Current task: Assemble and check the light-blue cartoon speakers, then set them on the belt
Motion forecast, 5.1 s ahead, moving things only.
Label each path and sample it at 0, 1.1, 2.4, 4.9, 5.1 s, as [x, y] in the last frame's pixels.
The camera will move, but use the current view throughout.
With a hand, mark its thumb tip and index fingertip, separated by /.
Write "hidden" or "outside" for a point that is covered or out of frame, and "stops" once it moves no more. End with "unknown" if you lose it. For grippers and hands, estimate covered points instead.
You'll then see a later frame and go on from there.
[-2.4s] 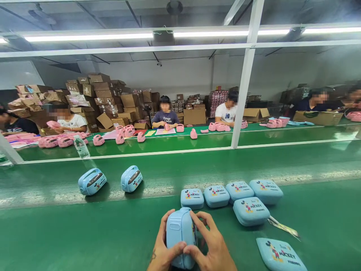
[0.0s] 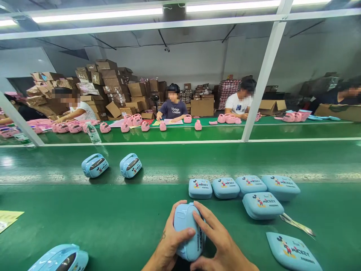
light-blue speaker with handle: [187, 230] [185, 226] [196, 218] [148, 167] [148, 167]
light-blue Mickey front cover: [199, 233] [196, 229] [198, 232] [153, 172] [153, 172]
light-blue speaker with handle: [59, 260] [59, 260] [59, 260] [149, 194] [164, 203]
light-blue Mickey front cover: [79, 265] [79, 265] hidden [140, 203] [159, 211]
left hand: [193, 231]/[185, 204] [190, 218]/[180, 204] [193, 241]/[187, 202] [139, 192]/[144, 187] [159, 199]/[158, 196]
right hand: outside/[193, 215] outside/[188, 210] [198, 242]/[197, 200] unknown

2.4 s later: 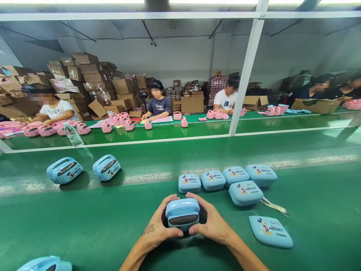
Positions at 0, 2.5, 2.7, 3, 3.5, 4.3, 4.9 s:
light-blue speaker with handle: [182, 214] [132, 168] stops
light-blue Mickey front cover: [183, 227] [137, 172] stops
light-blue speaker with handle: [46, 266] [137, 195] [154, 203] [161, 207] [164, 210] [157, 244] [159, 241]
light-blue Mickey front cover: hidden [126, 206] [147, 211] [155, 214] [160, 216] [153, 254] [154, 251]
thin white-handled pry tool: hidden hidden [177, 222] [178, 221] [182, 220] [195, 232] [207, 242]
left hand: [182, 236]/[177, 199] [126, 195]/[131, 189] [148, 200]/[148, 196] [158, 203]/[152, 195] [166, 204]/[154, 198] outside/[173, 233] outside/[173, 252]

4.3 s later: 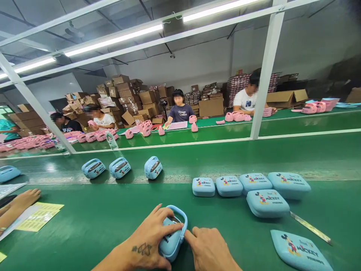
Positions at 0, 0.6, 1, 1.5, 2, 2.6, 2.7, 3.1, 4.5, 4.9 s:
light-blue speaker with handle: [172, 235] [174, 232] [173, 232] [174, 229] [173, 226] [173, 225] [173, 226] [174, 226] [165, 219] [165, 219]
light-blue Mickey front cover: [168, 241] [169, 240] [169, 239] [170, 239] [170, 235] [171, 236] [171, 237] [173, 234] [179, 197] [192, 195]
thin white-handled pry tool: [208, 232] [222, 244] [221, 243] [223, 238] [222, 241] [223, 241] [224, 243] [222, 236] hidden [215, 240]
left hand: outside/[186, 229] [177, 264]/[187, 246] [171, 269]/[180, 243] [171, 264]/[184, 230] [169, 259]/[181, 238] [170, 259]/[181, 237] [169, 260]/[180, 239] [172, 262]/[184, 228] [179, 211]/[177, 189] [192, 203]/[200, 197]
right hand: [199, 249]/[187, 241] [188, 243]/[184, 243] [188, 243]/[183, 247] [188, 240]/[185, 244] [184, 243]/[180, 244] [188, 246]/[183, 246] [187, 245]/[183, 247] [189, 235]/[187, 242] [202, 240]/[198, 216] [222, 246]/[220, 248]

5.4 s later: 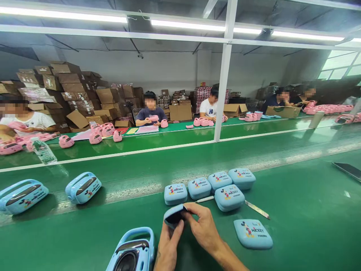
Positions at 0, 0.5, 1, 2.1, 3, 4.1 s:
light-blue Mickey front cover: [176, 215] [177, 227] [182, 233] [182, 227] [185, 228] [188, 236]
left hand: [178, 217]/[175, 209] [179, 226]/[178, 223] [179, 231]/[180, 233] [179, 229]/[181, 223] [179, 232]/[182, 224] [181, 225]/[180, 222]
right hand: [182, 213]/[175, 215] [187, 220]/[180, 224] [188, 225]/[187, 229] [187, 222]/[185, 226] [189, 223]/[187, 226] unknown

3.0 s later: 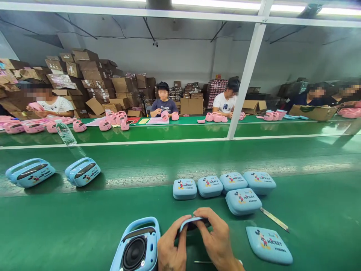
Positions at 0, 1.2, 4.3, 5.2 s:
light-blue speaker with handle: [137, 247] [137, 247] hidden [168, 215]
light-blue Mickey front cover: [192, 223] [195, 231] [191, 202] [179, 219]
thin white-handled pry tool: [210, 262] hidden [281, 213] [281, 213]

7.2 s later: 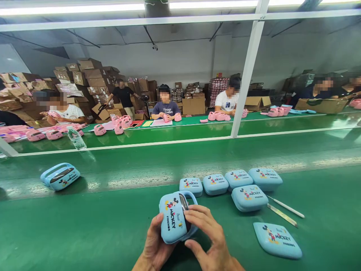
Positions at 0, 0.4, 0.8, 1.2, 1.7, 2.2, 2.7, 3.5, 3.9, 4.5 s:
light-blue speaker with handle: [177, 217] [178, 218] [177, 218] [179, 216] [181, 226] [180, 227] [179, 229] [185, 214] [187, 218] [187, 218]
light-blue Mickey front cover: [172, 218] [171, 220] [171, 219] [174, 216] [191, 227] [191, 228] [190, 231] [184, 223] [187, 232] [188, 232]
left hand: [165, 214]/[172, 208] [162, 215]/[171, 209] [162, 215]/[173, 207] [170, 209]/[176, 206] [183, 223]/[177, 202] [185, 226]/[176, 201] [186, 225]/[176, 204] [179, 238]/[170, 202] [184, 241]/[182, 205] [184, 238]/[182, 205]
right hand: [187, 241]/[185, 221] [192, 235]/[190, 225] [191, 238]/[184, 224] [192, 237]/[183, 222] [184, 265]/[184, 207] [187, 264]/[186, 209] outside/[184, 211] [193, 223]/[191, 195] [195, 237]/[191, 201] [194, 238]/[190, 202]

